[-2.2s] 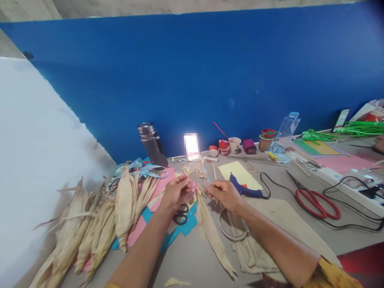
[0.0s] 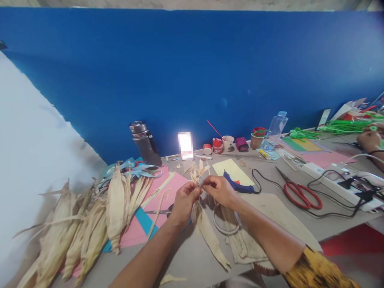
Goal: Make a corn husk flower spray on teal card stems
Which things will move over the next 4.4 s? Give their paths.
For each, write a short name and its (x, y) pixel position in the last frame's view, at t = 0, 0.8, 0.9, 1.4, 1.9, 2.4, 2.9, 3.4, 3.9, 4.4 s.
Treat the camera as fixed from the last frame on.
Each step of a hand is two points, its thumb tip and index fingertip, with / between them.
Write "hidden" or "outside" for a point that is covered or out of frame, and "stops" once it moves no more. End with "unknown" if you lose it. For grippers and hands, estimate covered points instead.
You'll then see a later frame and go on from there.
corn husk flower on teal stem: (194, 175) (189, 179) (188, 179) (187, 180) (188, 177) (189, 180) (189, 181) (180, 171) (179, 171) (184, 171)
left hand: (201, 188)/(198, 192) (192, 184)/(191, 183) (191, 184)/(190, 182) (195, 185)/(195, 184) (195, 186)/(195, 187) (198, 187)/(195, 187) (199, 187)/(197, 187) (189, 182)/(188, 184) (192, 184)/(192, 186) (196, 187)/(194, 187)
right hand: (204, 187)/(202, 188) (205, 189)/(202, 183) (205, 186)/(202, 180) (194, 194)/(195, 193) (195, 192)/(200, 195) (195, 192)/(199, 196) (196, 193)/(200, 195) (198, 192)/(199, 195) (198, 191)/(200, 197) (198, 195)/(199, 198)

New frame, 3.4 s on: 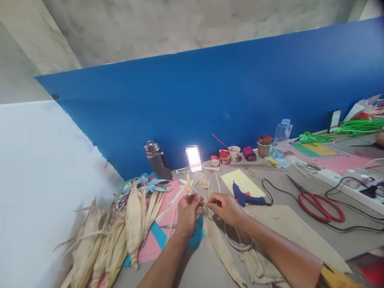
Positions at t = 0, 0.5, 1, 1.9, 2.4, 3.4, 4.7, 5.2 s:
corn husk flower on teal stem: (207, 188) (207, 189) (207, 188) (207, 189) (207, 193) (206, 191) (206, 182) (184, 184)
corn husk flower on teal stem: (191, 185) (189, 185) (194, 185) (196, 186) (184, 179) (185, 181) (161, 194) (170, 194)
left hand: (200, 196)/(199, 198) (203, 197)/(203, 200) (206, 200)/(204, 201) (205, 198)/(203, 199) (186, 190)/(186, 192) (195, 193)/(194, 198) (172, 201)/(168, 203) (180, 202)/(178, 204)
right hand: (209, 206)/(210, 209) (209, 205)/(211, 211) (209, 209)/(211, 212) (209, 209)/(210, 212) (212, 205)/(213, 211) (213, 202)/(215, 209) (211, 204)/(214, 207) (194, 200)/(194, 202)

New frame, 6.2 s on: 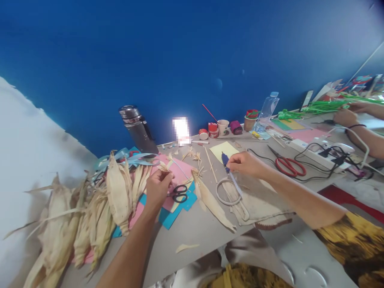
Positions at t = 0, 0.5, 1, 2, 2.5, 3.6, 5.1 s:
corn husk flower on teal stem: (166, 167) (161, 166) (161, 168) (163, 166) (165, 164) (176, 165) (171, 158)
small corn husk piece: (187, 154) (187, 154) (187, 154) (185, 155) (185, 153) (190, 171) (182, 176)
left hand: (173, 174)/(172, 176) (171, 172)/(170, 175) (170, 171)/(169, 174) (170, 171)/(169, 174) (175, 171)/(173, 173) (188, 168)/(185, 169) (178, 164)/(175, 169)
right hand: (229, 166)/(229, 170) (211, 168)/(204, 170) (195, 160)/(196, 156) (188, 158)/(191, 157) (192, 153)/(192, 153) (189, 166)/(193, 170) (189, 176)/(187, 182)

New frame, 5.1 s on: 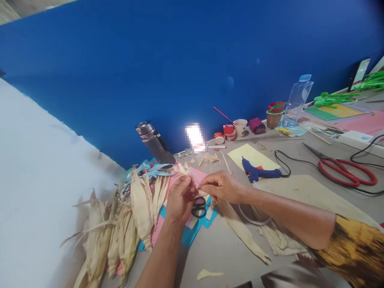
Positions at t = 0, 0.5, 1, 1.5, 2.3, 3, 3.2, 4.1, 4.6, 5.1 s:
corn husk flower on teal stem: (184, 171) (183, 171) (186, 172) (188, 174) (189, 168) (190, 172) (189, 168) stops
small corn husk piece: (198, 190) (198, 189) (200, 186) (201, 186) (200, 179) (202, 180) (204, 179) (204, 184) (207, 181) (207, 184)
left hand: (191, 178)/(190, 182) (193, 177)/(190, 181) (196, 178)/(195, 181) (200, 180)/(199, 184) (195, 179)/(196, 179) (199, 182)/(199, 184) (197, 181)/(198, 187) (204, 184)/(206, 190) (208, 187)/(206, 191) (205, 185)/(207, 194)
right hand: (205, 190)/(203, 197) (205, 189)/(206, 197) (206, 187)/(213, 198) (206, 186)/(211, 197) (204, 180)/(200, 182) (204, 182)/(204, 181) (203, 181)/(205, 180) (203, 182)/(207, 182) (205, 177)/(208, 177) (204, 180)/(207, 178)

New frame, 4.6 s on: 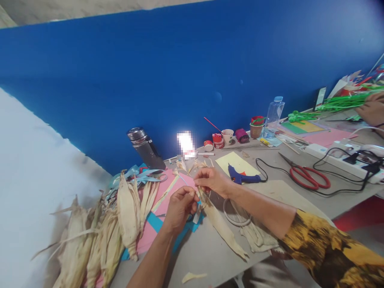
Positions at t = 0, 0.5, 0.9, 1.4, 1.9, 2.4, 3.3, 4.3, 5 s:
corn husk flower on teal stem: (182, 178) (182, 178) (182, 178) (182, 178) (182, 178) (182, 178) (182, 178) hidden (181, 165)
corn husk flower on teal stem: (181, 171) (180, 172) (180, 172) (175, 179) (175, 178) (176, 178) (173, 183) hidden (179, 173)
small corn husk piece: (196, 186) (195, 188) (197, 187) (192, 189) (191, 193) (191, 193) (194, 181) (193, 172) (195, 173)
left hand: (196, 192)/(194, 195) (193, 189)/(194, 198) (201, 197)/(197, 200) (190, 188)/(190, 189) (189, 188)/(189, 193) (190, 189)/(189, 196) (179, 186)/(177, 191) unknown
right hand: (193, 182)/(196, 182) (193, 184)/(196, 183) (194, 186)/(194, 183) (192, 190)/(195, 187) (193, 196)/(194, 196) (194, 197)/(195, 199) (196, 185)/(198, 186) (199, 181)/(201, 182) (198, 175)/(196, 176)

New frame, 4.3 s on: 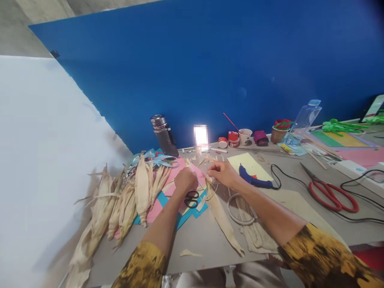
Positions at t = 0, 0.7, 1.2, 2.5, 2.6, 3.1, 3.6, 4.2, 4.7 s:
corn husk flower on teal stem: hidden (193, 156) (200, 155) (181, 151) (185, 151) (195, 153) (194, 154) (205, 158) (199, 157)
corn husk flower on teal stem: hidden (190, 162) (192, 161) (171, 156) (173, 156) (185, 156) (184, 159) (197, 160) (190, 160)

